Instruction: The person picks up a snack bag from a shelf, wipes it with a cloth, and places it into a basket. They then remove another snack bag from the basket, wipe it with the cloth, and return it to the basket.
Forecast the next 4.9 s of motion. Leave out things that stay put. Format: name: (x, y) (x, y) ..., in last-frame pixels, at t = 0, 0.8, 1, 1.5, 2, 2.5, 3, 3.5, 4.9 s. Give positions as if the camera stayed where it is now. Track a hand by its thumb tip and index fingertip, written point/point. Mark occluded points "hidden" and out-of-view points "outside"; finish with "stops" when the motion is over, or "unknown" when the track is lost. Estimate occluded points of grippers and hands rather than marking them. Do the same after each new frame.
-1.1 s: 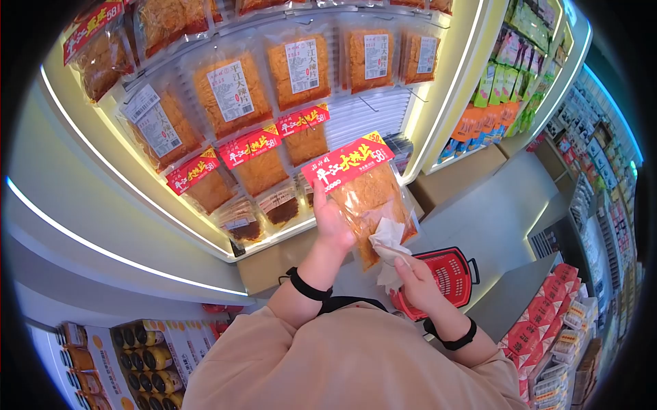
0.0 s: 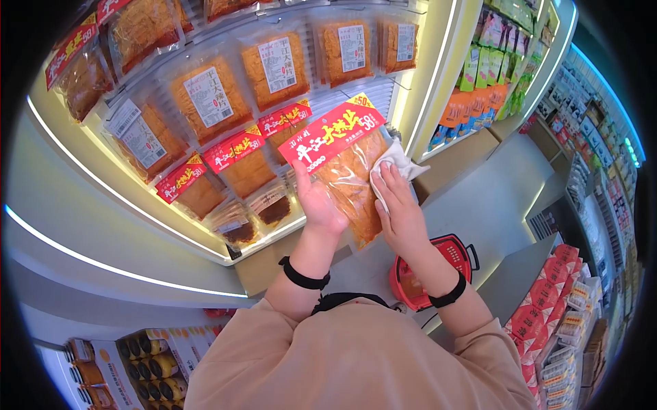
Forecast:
clear snack bag with red header: (347, 169) (394, 154) (355, 178) (357, 196) (343, 198) (324, 204) (315, 177) (358, 147) (370, 116)
white cloth: (396, 169) (452, 214) (368, 225) (381, 141) (387, 148) (336, 217) (350, 185) (429, 201) (388, 193)
left hand: (293, 159)/(341, 136) (316, 161)/(325, 155) (316, 173)/(362, 158) (317, 177)/(365, 163) (304, 183)/(350, 170) (288, 190)/(335, 181) (278, 169)/(317, 154) (333, 149)/(364, 135) (353, 127)/(337, 118)
right hand: (378, 202)/(376, 174) (424, 211)/(434, 190) (362, 249)/(358, 223) (371, 160)/(370, 142) (398, 137)/(386, 123) (360, 210)/(346, 203) (355, 224)/(340, 210) (418, 208)/(421, 188) (394, 160)/(391, 157)

